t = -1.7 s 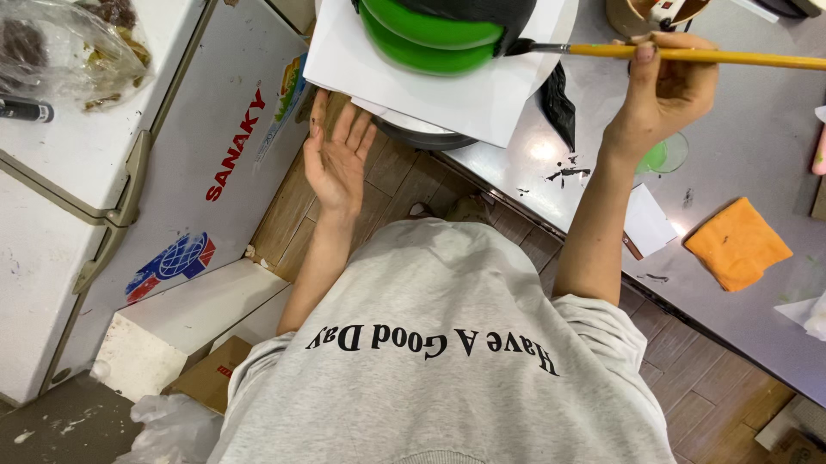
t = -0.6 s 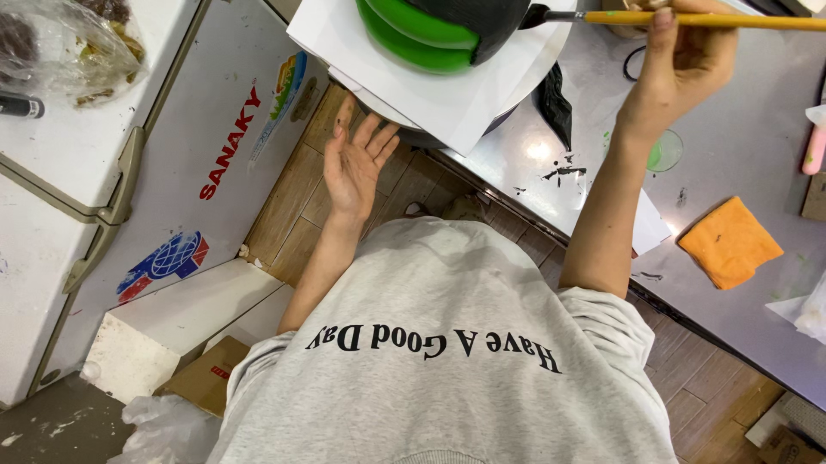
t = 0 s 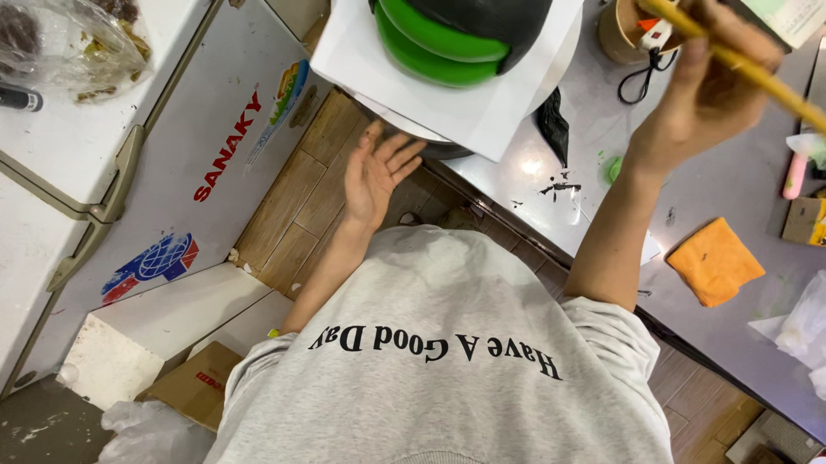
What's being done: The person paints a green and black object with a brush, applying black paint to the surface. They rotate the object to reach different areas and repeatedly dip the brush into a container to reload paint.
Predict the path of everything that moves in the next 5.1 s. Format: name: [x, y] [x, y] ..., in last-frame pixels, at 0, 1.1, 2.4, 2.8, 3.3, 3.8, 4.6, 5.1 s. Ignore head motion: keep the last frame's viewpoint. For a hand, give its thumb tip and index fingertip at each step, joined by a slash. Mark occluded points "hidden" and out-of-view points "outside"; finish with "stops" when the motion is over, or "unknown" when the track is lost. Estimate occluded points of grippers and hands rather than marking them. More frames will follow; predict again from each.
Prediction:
yellow-handled paintbrush: [733, 59] [535, 165] [508, 171] [543, 103] [644, 61] [586, 123] [516, 153] [499, 169]
green and black helmet-shaped model: [458, 35] [466, 38] [477, 32] [463, 29] [472, 29] stops
round metal turntable: [432, 135] [461, 137] [454, 132] [459, 130] [460, 132] [465, 134] stops
white paper sheets: [445, 98] [453, 108] [450, 91] [462, 90] [470, 92] stops
left hand: [363, 140]/[388, 118] [377, 150]/[404, 135] [391, 150]/[412, 126] [384, 149]/[406, 124] [388, 152]/[411, 128] [387, 152]/[411, 129] [392, 154]/[421, 136] [400, 156]/[433, 137]
right hand: [696, 41]/[717, 22] [516, 141]/[526, 149] [485, 150]/[495, 155] [518, 68]/[530, 78] [599, 13]/[609, 0] [557, 84]/[565, 80] [493, 134]/[500, 147] [477, 162]/[486, 169]

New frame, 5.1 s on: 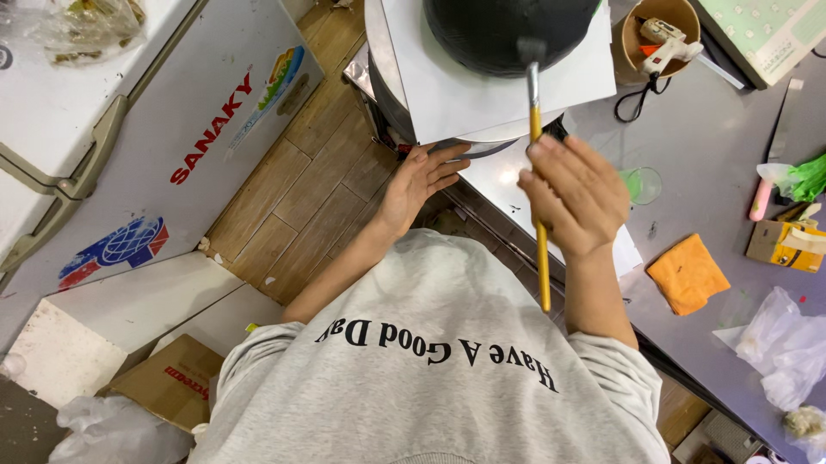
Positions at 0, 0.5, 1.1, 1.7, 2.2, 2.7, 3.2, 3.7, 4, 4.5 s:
yellow-handled paintbrush: [538, 174] [530, 187] [629, 155] [768, 181] [624, 148] [626, 148] [579, 173] [544, 170] [572, 156] [565, 159]
green and black helmet-shaped model: [510, 32] [511, 31] [511, 44] [496, 15] [508, 28] [497, 39] [486, 46] [475, 48] [468, 50] [467, 53]
round metal turntable: [488, 138] [487, 135] [493, 136] [489, 135] [498, 133] [461, 124] [446, 123] [456, 124] [461, 129] [470, 130]
white paper sheets: [497, 99] [487, 96] [483, 95] [466, 95] [486, 98] [481, 93] [473, 88] [461, 84] [458, 86] [450, 86]
left hand: [421, 151]/[451, 136] [420, 150]/[446, 130] [413, 148]/[440, 139] [411, 146]/[435, 126] [409, 138]/[419, 115] [414, 138]/[422, 115] [426, 142]/[432, 123] [414, 132]/[423, 114] [387, 123]/[393, 96] [352, 115]/[375, 90]
right hand: [516, 165]/[524, 173] [517, 185]/[523, 188] [602, 133]/[620, 135] [759, 158]/[770, 168] [625, 177]/[622, 165] [627, 178]/[621, 158] [587, 209]/[579, 189] [553, 213]/[550, 193] [577, 175]/[571, 160] [567, 188]/[562, 171]

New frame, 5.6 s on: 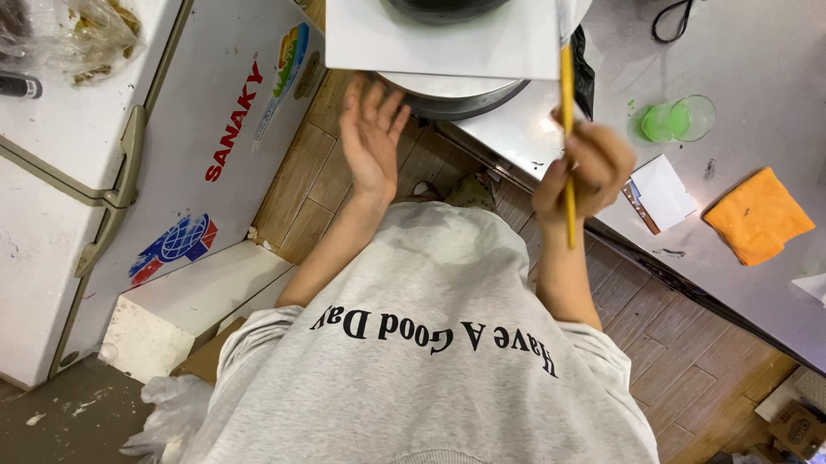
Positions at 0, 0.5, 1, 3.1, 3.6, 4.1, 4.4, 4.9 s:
yellow-handled paintbrush: [568, 119] [558, 109] [611, 91] hidden hidden hidden hidden hidden
green and black helmet-shaped model: [447, 9] outside outside outside outside outside outside outside
round metal turntable: [449, 93] [472, 88] [428, 95] [436, 100] [450, 103] stops
white paper sheets: [441, 46] [444, 50] [461, 59] [451, 46] [461, 51] stops
left hand: [349, 102]/[356, 75] [374, 110]/[378, 72] [365, 111]/[370, 76] [367, 128]/[383, 89] [370, 126]/[386, 91] stops
right hand: [555, 154]/[568, 133] [552, 145]/[565, 124] [634, 118]/[674, 96] unknown

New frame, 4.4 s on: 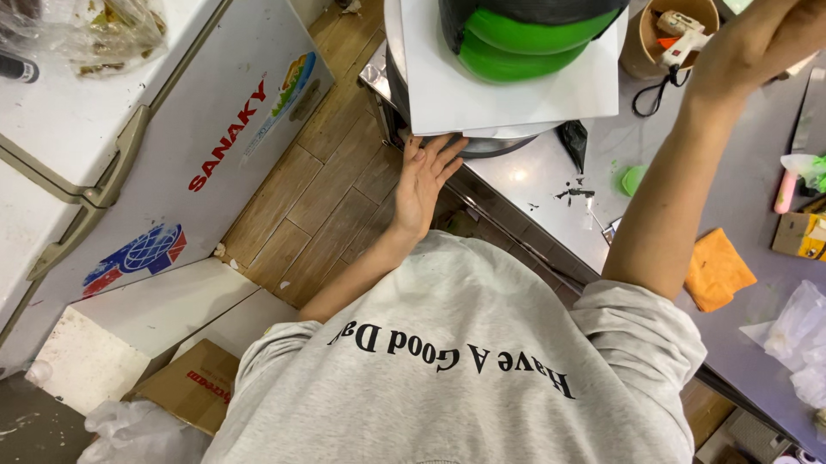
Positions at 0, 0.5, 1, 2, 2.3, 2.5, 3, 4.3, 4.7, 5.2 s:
yellow-handled paintbrush: hidden hidden hidden [669, 119] [663, 113] [663, 112] [665, 113] [662, 133] [663, 128] [672, 154]
green and black helmet-shaped model: [529, 35] [525, 39] [533, 43] [525, 55] [519, 54] [520, 55] [520, 56] stops
round metal turntable: [490, 139] [492, 139] [495, 141] [447, 111] [443, 109] [444, 110] [443, 111] [443, 112] [441, 112] [456, 121]
left hand: [419, 151]/[428, 120] [422, 152]/[429, 119] [439, 153]/[443, 123] [422, 145]/[423, 109] [420, 145]/[422, 110] [421, 146]/[423, 111] [421, 146]/[423, 112] [420, 148]/[422, 114] [419, 148]/[422, 114] [429, 152]/[437, 121]
right hand: outside [822, 3]/[788, 13] unknown

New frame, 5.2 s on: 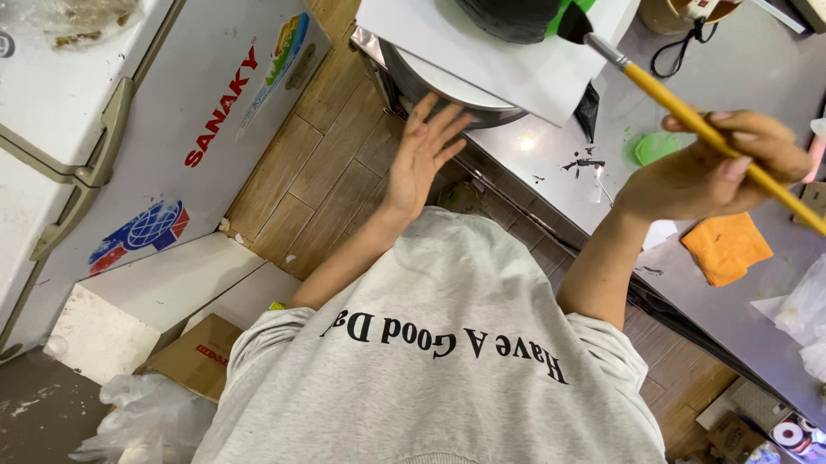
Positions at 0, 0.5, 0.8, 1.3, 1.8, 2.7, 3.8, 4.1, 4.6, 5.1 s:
yellow-handled paintbrush: [694, 122] [717, 85] [710, 82] [709, 80] [704, 126] [634, 139] [634, 123] [620, 118] [689, 138] [665, 156]
green and black helmet-shaped model: [519, 18] [523, 21] [518, 22] [516, 22] [518, 20] [507, 7] outside outside [485, 10] [477, 22]
round metal turntable: [452, 90] [476, 102] [477, 103] [475, 103] [477, 103] [487, 111] [463, 103] [461, 99] [486, 110] [469, 110]
white paper sheets: [503, 62] [497, 60] [495, 62] [493, 61] [496, 61] [481, 63] [473, 63] [472, 61] [463, 57] [473, 65]
left hand: [421, 126]/[434, 90] [397, 119]/[419, 82] [400, 119]/[418, 82] [399, 120]/[417, 83] [407, 124]/[423, 89] [412, 127]/[427, 96] [419, 131]/[432, 100] [416, 130]/[430, 99] [395, 117]/[418, 94] [402, 120]/[420, 92]
right hand: [741, 151]/[748, 141] [790, 137]/[780, 109] [786, 130]/[780, 103] [786, 124]/[783, 102] [767, 168]/[774, 151] [629, 174]/[643, 161] [628, 149]/[639, 132] [618, 149]/[625, 131] [723, 182]/[728, 168] [700, 186]/[698, 172]

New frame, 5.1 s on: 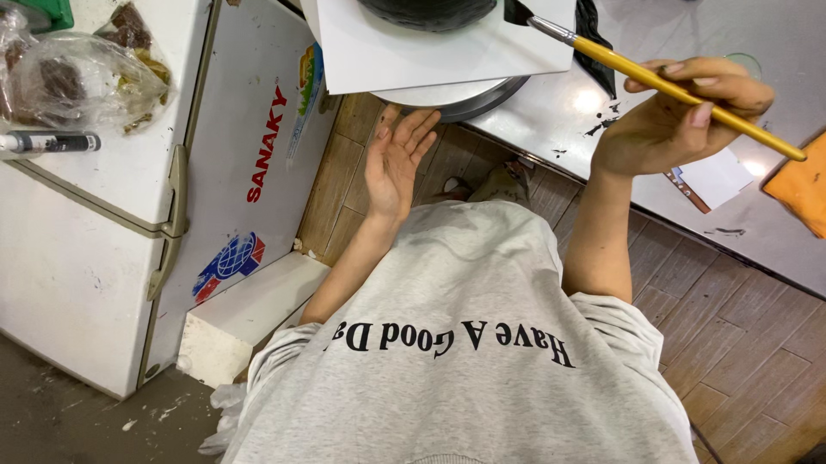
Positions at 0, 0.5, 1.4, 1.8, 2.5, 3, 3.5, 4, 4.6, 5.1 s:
yellow-handled paintbrush: [656, 81] [661, 58] [655, 57] [651, 68] [613, 97] [622, 85] [632, 78] [624, 82] [645, 62] [630, 57]
green and black helmet-shaped model: [429, 13] [425, 17] [423, 14] [422, 13] [424, 12] [421, 13] [408, 13] stops
round metal turntable: [449, 98] [445, 98] [443, 98] [444, 99] [457, 93] [478, 86] [467, 89] [453, 86] stops
white paper sheets: [439, 54] [436, 57] [434, 56] [435, 56] [432, 57] [422, 57] [416, 62] [428, 57] stops
left hand: [383, 129]/[401, 95] [380, 130]/[392, 94] [379, 130]/[390, 94] [379, 129]/[390, 94] [395, 130]/[416, 104] [403, 132]/[422, 104] [399, 135]/[407, 104] [394, 136]/[394, 97] stops
right hand: [706, 103]/[706, 86] [708, 64]/[708, 45] [692, 59]/[690, 44] [682, 71]/[682, 58] [647, 125]/[651, 114] [641, 107]/[649, 98] [640, 93]/[648, 83] [655, 94]/[650, 89] [677, 64]/[668, 58] [669, 64]/[659, 56]

